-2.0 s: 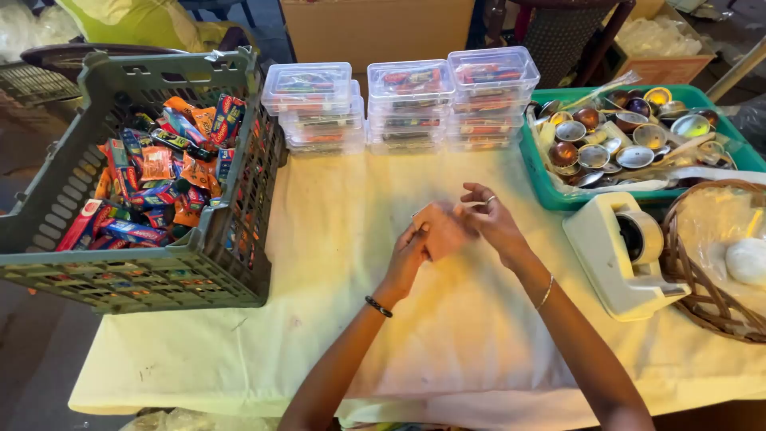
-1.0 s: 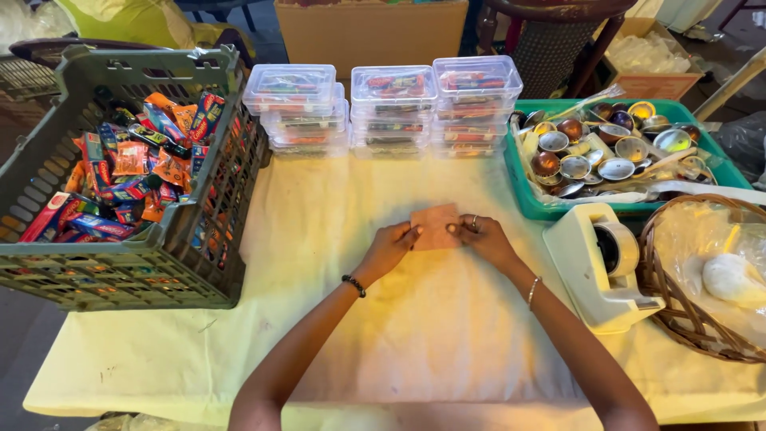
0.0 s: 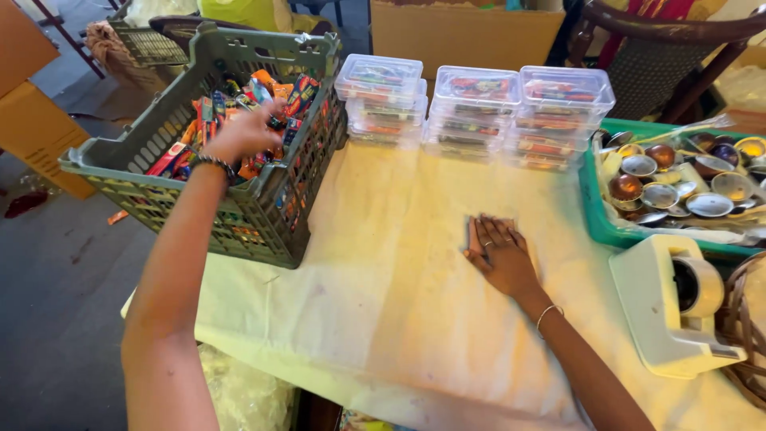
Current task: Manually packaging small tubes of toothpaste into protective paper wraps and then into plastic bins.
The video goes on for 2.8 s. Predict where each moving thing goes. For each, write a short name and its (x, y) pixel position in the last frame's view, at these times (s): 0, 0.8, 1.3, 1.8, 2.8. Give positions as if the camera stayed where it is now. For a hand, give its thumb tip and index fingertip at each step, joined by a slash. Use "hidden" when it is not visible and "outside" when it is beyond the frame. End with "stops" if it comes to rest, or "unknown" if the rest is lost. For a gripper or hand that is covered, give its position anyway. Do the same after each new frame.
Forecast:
small pinkish-brown paper sheet: (491, 236) (525, 224) (503, 237) (492, 235) (480, 244)
small blue and red toothpaste box: (266, 101) (503, 230) (474, 246) (468, 248) (495, 236)
left hand: (276, 140)/(282, 109) (495, 246)/(491, 219) (455, 254)/(462, 239) (460, 256)/(458, 242) (490, 297)/(501, 269)
right hand: (469, 253)/(481, 220) (530, 229)/(527, 223) (502, 244)/(507, 248) (501, 245)/(499, 235) (490, 254)/(489, 249)

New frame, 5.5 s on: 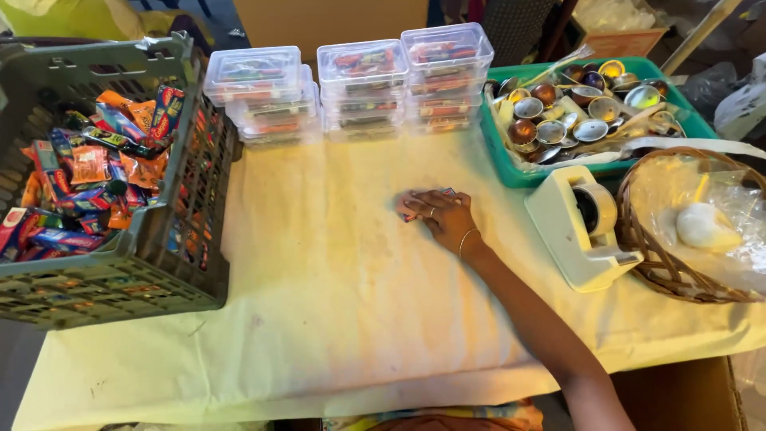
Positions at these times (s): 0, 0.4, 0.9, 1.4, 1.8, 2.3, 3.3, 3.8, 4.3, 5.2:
small pinkish-brown paper sheet: (416, 205) (417, 217) (429, 198) (434, 195) (408, 211) (409, 215) (403, 223) (405, 225) (423, 210) (417, 214)
small blue and red toothpaste box: (431, 202) (410, 220) (411, 221) (409, 219) (409, 216) (411, 216) (414, 219) (419, 223) (408, 231) (401, 231)
right hand: (425, 224)/(406, 208) (428, 232)/(403, 222) (442, 221)/(416, 200) (442, 220)/(425, 204) (420, 231)/(403, 213) (412, 231)/(403, 221) (409, 239)/(395, 229) (414, 246)/(403, 233) (428, 225)/(421, 216) (422, 235)/(412, 217)

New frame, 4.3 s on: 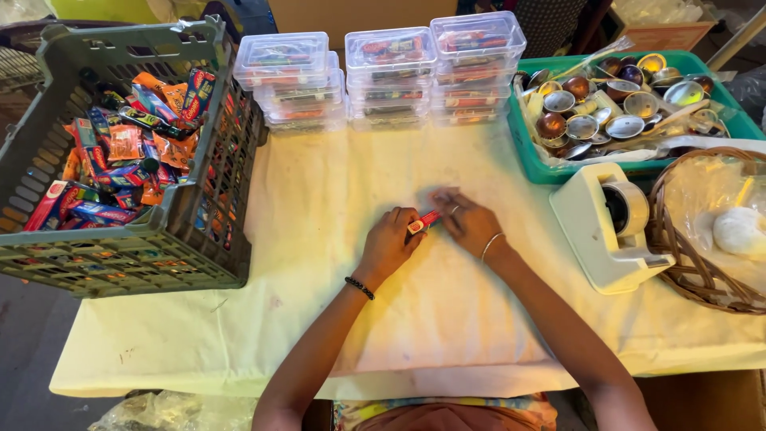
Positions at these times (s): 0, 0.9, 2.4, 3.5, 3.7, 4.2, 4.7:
small pinkish-brown paper sheet: (444, 200) (438, 204) (430, 212) (432, 209) (423, 216) (442, 202) (433, 207)
right hand: (449, 216)/(442, 206) (442, 225)/(433, 206) (433, 232)/(423, 216) (429, 238)/(417, 217) (427, 246)/(411, 223) (443, 228)/(431, 203) (429, 235)/(416, 208)

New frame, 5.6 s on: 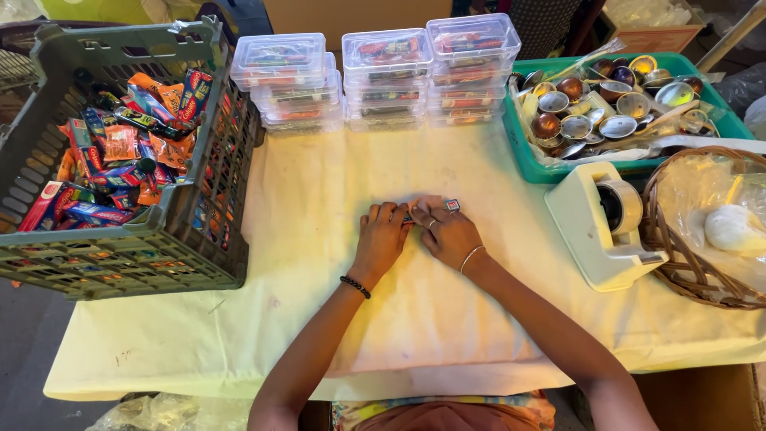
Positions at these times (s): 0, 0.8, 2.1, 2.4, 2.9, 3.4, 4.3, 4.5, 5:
small pinkish-brown paper sheet: (429, 205) (432, 206) (444, 196) (424, 212) (424, 210) (427, 212) (449, 201) (438, 208) (453, 198)
small blue and red toothpaste box: (431, 213) (427, 215) (422, 217) (428, 215) (423, 212) (427, 218) (426, 218) (421, 225) (424, 219)
left hand: (409, 227)/(404, 209) (414, 230)/(410, 215) (412, 236)/(410, 206) (410, 239)/(407, 207) (409, 230)/(403, 216) (417, 241)/(407, 221) (417, 228)/(408, 220) (418, 237)/(409, 216) (419, 235)/(407, 211)
right hand: (427, 233)/(415, 209) (428, 231)/(419, 210) (447, 204)/(437, 191) (423, 239)/(415, 226) (420, 235)/(414, 221) (426, 235)/(420, 223) (442, 212)/(435, 201) (436, 221)/(428, 206) (447, 211)/(440, 197)

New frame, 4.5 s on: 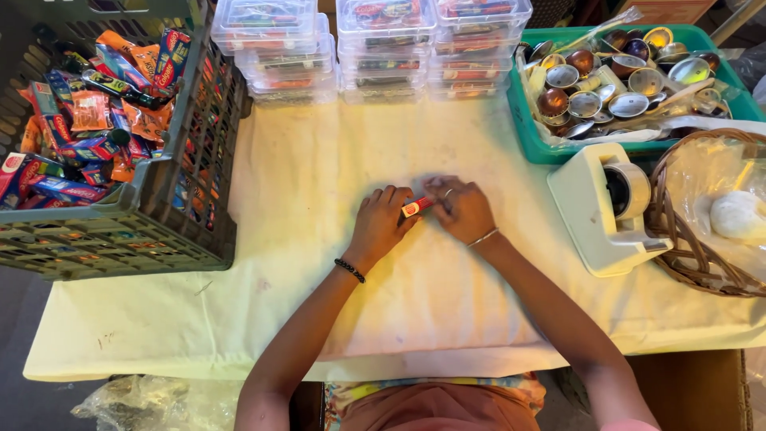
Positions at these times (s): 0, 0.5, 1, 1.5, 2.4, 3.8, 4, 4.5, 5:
small pinkish-brown paper sheet: (439, 188) (456, 177) (447, 176) (430, 186) (424, 182) (419, 191) (423, 188) (424, 193) (432, 185)
small blue and red toothpaste box: (421, 206) (425, 199) (422, 198) (413, 201) (423, 188) (427, 179) (425, 180) (428, 184) (424, 188)
left hand: (418, 219)/(409, 196) (418, 216)/(407, 190) (418, 211)/(403, 187) (405, 198)/(398, 189) (417, 206)/(405, 197) (411, 210)/(400, 198) stops
right hand: (438, 202)/(429, 186) (449, 191)/(442, 176) (443, 201)/(435, 188) (429, 211)/(419, 195) (426, 207)/(419, 183) (429, 221)/(408, 195) (432, 216)/(416, 190) (429, 223)/(413, 198) (440, 210)/(425, 189)

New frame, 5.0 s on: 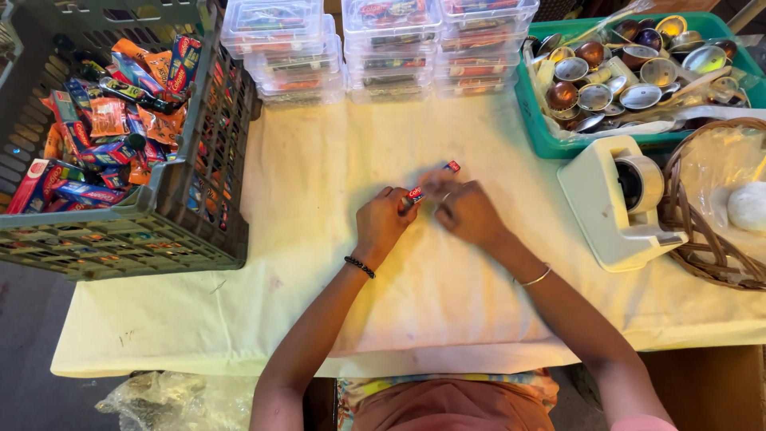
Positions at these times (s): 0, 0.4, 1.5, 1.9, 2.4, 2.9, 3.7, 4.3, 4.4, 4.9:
small pinkish-brown paper sheet: (437, 182) (462, 169) (430, 185) (442, 183) (464, 170) (441, 178) (451, 174) (453, 175) (454, 175) (435, 185)
small blue and red toothpaste box: (429, 184) (429, 188) (433, 184) (417, 185) (428, 185) (419, 191) (417, 185) (422, 191) (423, 188) (406, 190)
left hand: (416, 205)/(408, 198) (414, 207)/(411, 198) (416, 209)/(409, 197) (407, 200)/(404, 187) (412, 205)/(405, 177) (414, 201)/(407, 187) (407, 200)/(405, 176) (400, 201)/(408, 162) (402, 200)/(405, 160) (413, 198)/(410, 171)
right hand: (445, 206)/(430, 185) (458, 189)/(453, 168) (436, 214)/(420, 188) (443, 207)/(432, 186) (460, 193)/(451, 174) (443, 207)/(428, 187) (451, 202)/(437, 176) (450, 199)/(441, 172) (450, 197)/(446, 172) (434, 215)/(424, 184)

